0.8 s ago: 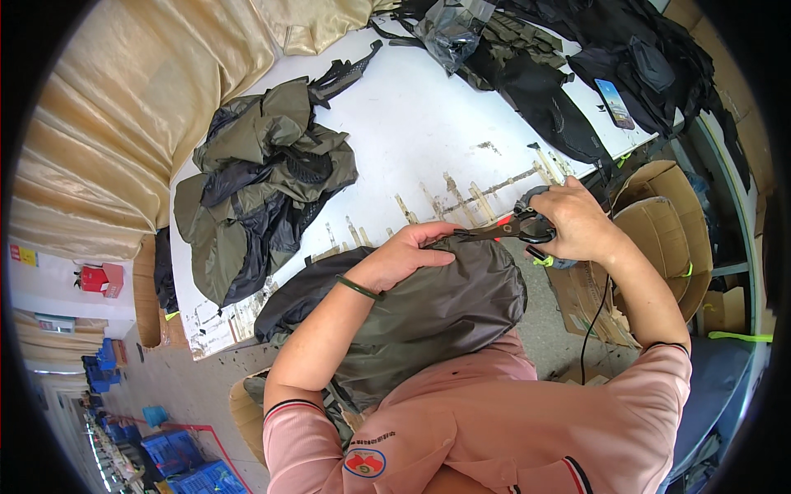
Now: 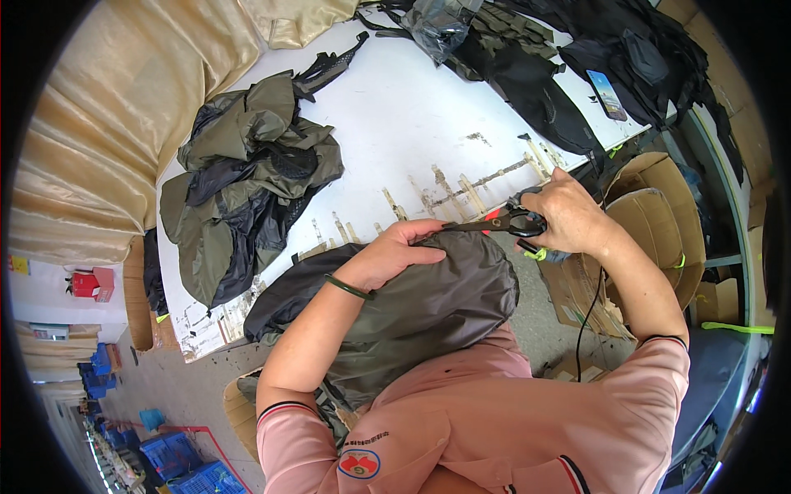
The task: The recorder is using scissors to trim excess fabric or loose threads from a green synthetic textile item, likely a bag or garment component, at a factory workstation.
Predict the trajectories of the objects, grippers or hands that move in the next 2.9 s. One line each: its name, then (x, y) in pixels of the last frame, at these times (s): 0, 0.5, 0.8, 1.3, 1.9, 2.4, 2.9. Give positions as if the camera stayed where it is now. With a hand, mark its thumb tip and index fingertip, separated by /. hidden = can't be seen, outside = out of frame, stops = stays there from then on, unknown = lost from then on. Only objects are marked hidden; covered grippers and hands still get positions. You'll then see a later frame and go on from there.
black-handled scissors: (501, 224) (499, 219) (492, 219) (472, 207) (481, 210) (451, 248) (456, 251)
olive green and black fabric bag piece: (405, 303) (403, 305) (403, 303) (400, 309) (375, 325) (366, 330) (363, 330)
left hand: (443, 257)/(454, 231) (445, 259)/(453, 230) (448, 261)/(459, 232) (421, 267)/(415, 249) (397, 307)/(391, 292) stops
right hand: (525, 245)/(542, 219) (527, 240)/(539, 210) (524, 236)/(538, 209) (479, 243)/(482, 233) (494, 245)/(500, 232) (487, 259)/(484, 225) (485, 270)/(493, 231)

